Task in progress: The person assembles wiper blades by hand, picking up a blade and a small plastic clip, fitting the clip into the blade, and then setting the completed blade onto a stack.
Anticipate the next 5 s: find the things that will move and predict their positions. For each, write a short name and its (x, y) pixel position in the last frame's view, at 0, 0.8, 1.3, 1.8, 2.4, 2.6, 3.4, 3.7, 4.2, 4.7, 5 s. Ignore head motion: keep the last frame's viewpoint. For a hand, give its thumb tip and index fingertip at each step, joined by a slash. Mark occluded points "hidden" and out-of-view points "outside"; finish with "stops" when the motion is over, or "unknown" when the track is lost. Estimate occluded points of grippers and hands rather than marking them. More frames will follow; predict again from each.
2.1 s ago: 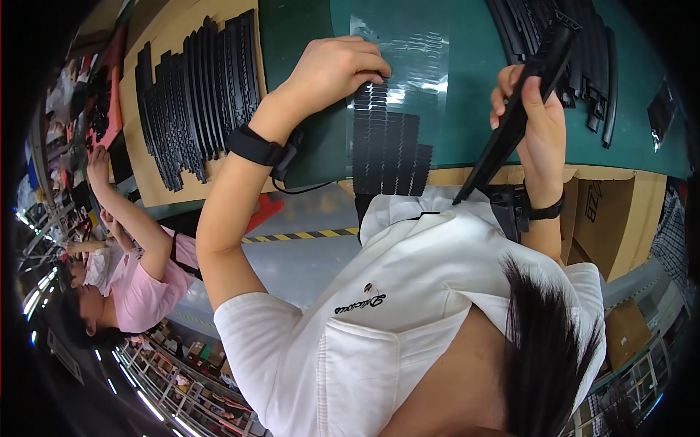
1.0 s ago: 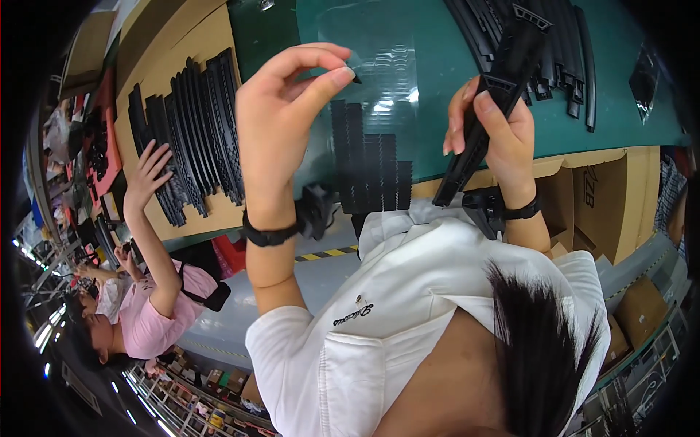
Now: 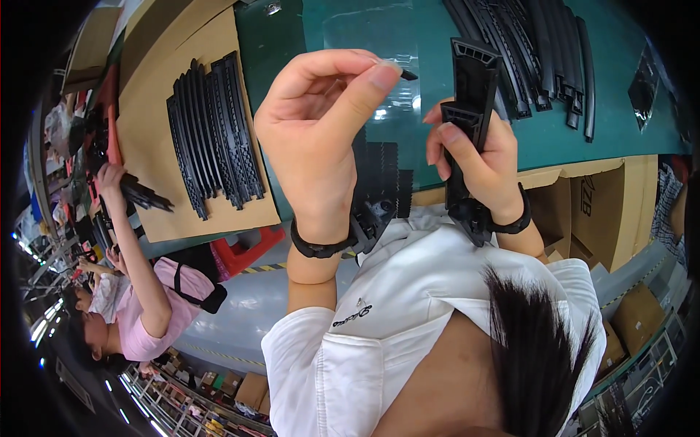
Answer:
pair of black wiper blades: (466, 129) (465, 130) (465, 130) (471, 135) (472, 137) (473, 136) (480, 139) stops
small black clip strip: (407, 74) (452, 70) hidden hidden hidden hidden hidden hidden hidden hidden hidden
left hand: (385, 78)/(362, 57) (408, 64)/(415, 68) (448, 68)/(446, 96) (451, 76)/(444, 97) (447, 78)/(441, 100) (451, 80)/(445, 99) (466, 82)/(451, 88) (450, 86)/(448, 92) (453, 85)/(446, 95) (458, 90)/(444, 91) (463, 94)/(444, 91)
right hand: (441, 125)/(429, 118) (442, 130)/(433, 129) (436, 150)/(426, 144) (439, 157)/(426, 144) (439, 156)/(434, 161) (433, 160)/(425, 133) (431, 162)/(437, 145) (437, 169)/(426, 153) (438, 170)/(426, 144) (432, 169)/(422, 137) (433, 166)/(425, 136)

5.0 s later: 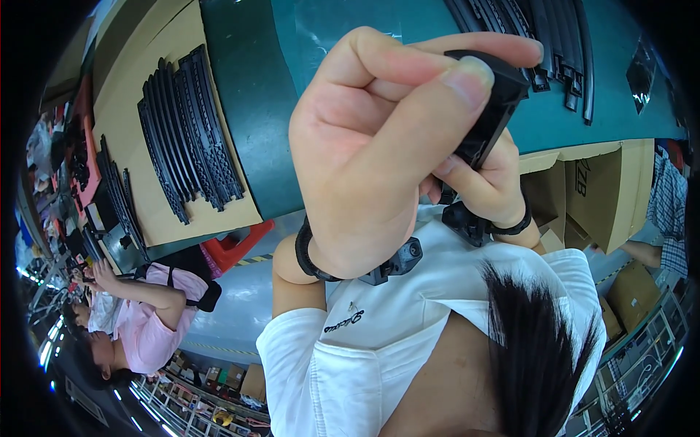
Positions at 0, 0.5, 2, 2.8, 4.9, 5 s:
pair of black wiper blades: (478, 140) (468, 131) (464, 140) (490, 124) hidden hidden
left hand: (462, 81)/(436, 78) (478, 64)/(458, 51) (453, 65)/(425, 17) (293, 64)/(290, 46) (338, 94)/(338, 87) (338, 94)/(338, 87)
right hand: (422, 162)/(412, 126) (434, 153)/(425, 148) (426, 155)/(418, 132) (467, 117)/(458, 134) unknown

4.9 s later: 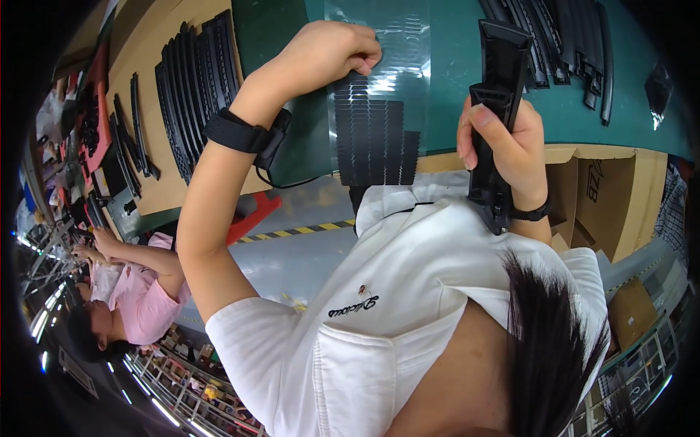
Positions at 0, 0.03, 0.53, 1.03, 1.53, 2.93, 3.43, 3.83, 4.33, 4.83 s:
pair of black wiper blades: hidden hidden (502, 91) (523, 68) (531, 56) (548, 67) (549, 71) (545, 76) (515, 67) (414, 50)
small black clip strip: hidden hidden (367, 29) (505, 50) (512, 52) hidden hidden hidden hidden hidden
left hand: (362, 66)/(363, 59) (362, 66)/(363, 59) (338, 23)/(337, 16) (471, 43)/(478, 45) (476, 60)/(464, 28) (481, 55)/outside (504, 59)/outside (495, 60)/outside (487, 44)/(482, 21) (409, 119)/(389, 87)

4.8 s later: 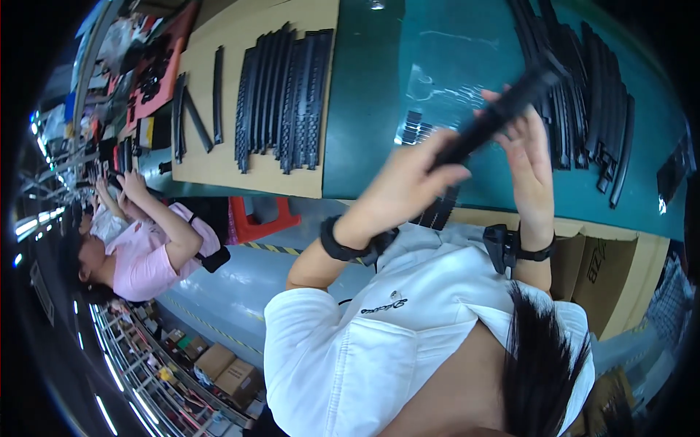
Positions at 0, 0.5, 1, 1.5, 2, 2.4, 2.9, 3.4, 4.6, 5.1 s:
pair of black wiper blades: (487, 122) (220, 124) (215, 97) (216, 89) (216, 89) (216, 89) (216, 89) (216, 89) hidden hidden
large bundle of black wiper blades: (282, 101) (282, 101) (282, 101) (288, 99) (287, 100) (304, 97) (302, 99) (328, 103) hidden hidden
left hand: (464, 172)/(455, 143) (212, 120)/(218, 110) (209, 105)/(214, 98) (255, 87)/(249, 81) (280, 75)/(243, 80) (321, 93)/(268, 71) (299, 75)/(298, 91) (326, 75)/(340, 73) (236, 77)/(272, 51) (284, 94)/(299, 84)
right hand: (517, 132)/(507, 91) (534, 142)/(521, 111) (524, 148)/(511, 127) (523, 143)/(507, 127) (531, 149)/(513, 132) (469, 112)/(440, 90) (315, 89)/(314, 94) (344, 99)/(337, 73) (496, 94)/(483, 52) (556, 90)/(571, 80)

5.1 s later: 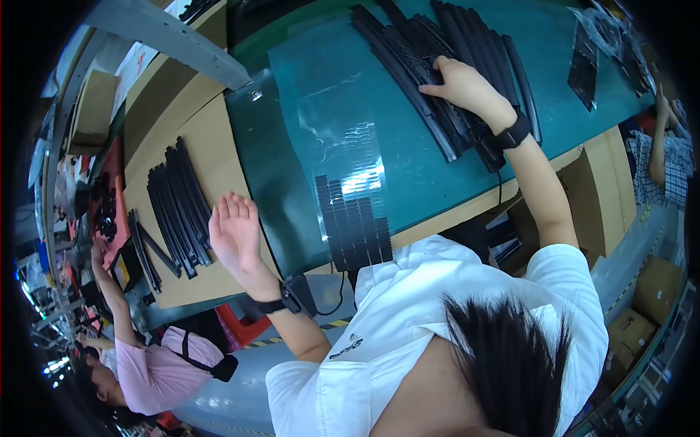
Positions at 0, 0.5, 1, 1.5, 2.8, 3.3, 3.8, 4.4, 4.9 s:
bunch of three black wiper blades: hidden hidden (510, 90) (509, 89) (381, 165) (326, 175) (352, 203) (366, 202) (368, 192)
left hand: (212, 211)/(220, 198) (232, 212)/(238, 200) (230, 206)/(234, 196) (258, 193)/(262, 184) (365, 173)/(395, 175) (332, 180)/(359, 181) (333, 182)/(362, 183) (361, 193)/(373, 192) (369, 224)/(383, 206)
right hand: (426, 83)/(436, 64) (460, 60)/(486, 49) (484, 62)/(489, 59) (486, 67)/(490, 62) (390, 121)/(375, 120) (395, 116)/(393, 112) (373, 208)/(354, 196) (382, 235)/(367, 226) (402, 130)/(395, 106)

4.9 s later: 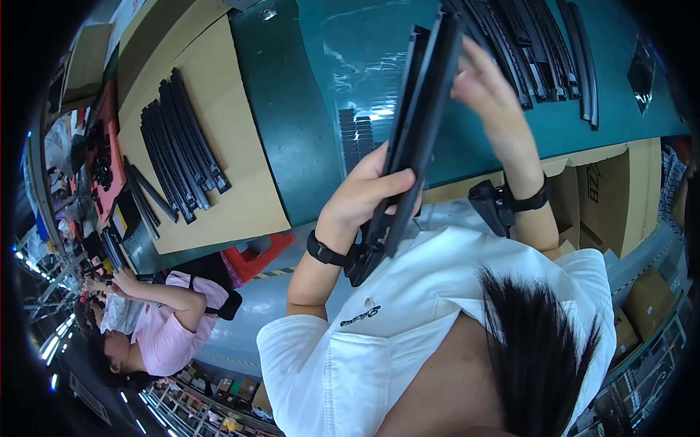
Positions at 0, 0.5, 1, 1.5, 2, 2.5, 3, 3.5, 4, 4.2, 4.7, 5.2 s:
bunch of three black wiper blades: (411, 137) (423, 114) (402, 118) (399, 146) (397, 137) (397, 132) (408, 135) (420, 147) (474, 114) (454, 118) (442, 124) (442, 125)
left hand: (409, 178)/(424, 156) (446, 166)/(421, 134) (414, 137)/(401, 116) (375, 145)/(401, 152) (358, 160)/(423, 155) (375, 124)/(427, 146) (405, 129)/(432, 144) (441, 165)/(434, 171) (339, 111)/(338, 101) (355, 120)/(360, 111) (364, 117)/(368, 112) (365, 113)/(365, 112)
right hand: (468, 70)/(459, 39) (430, 72)/(437, 38) (450, 52)/(446, 36) (396, 195)/(377, 180) (474, 36)/(472, 14) (412, 82)/(387, 62) (405, 72)/(386, 56) (427, 84)/(412, 98) (475, 62)/(480, 80) (440, 80)/(446, 95) (421, 109)/(431, 120) (423, 115)/(432, 122)

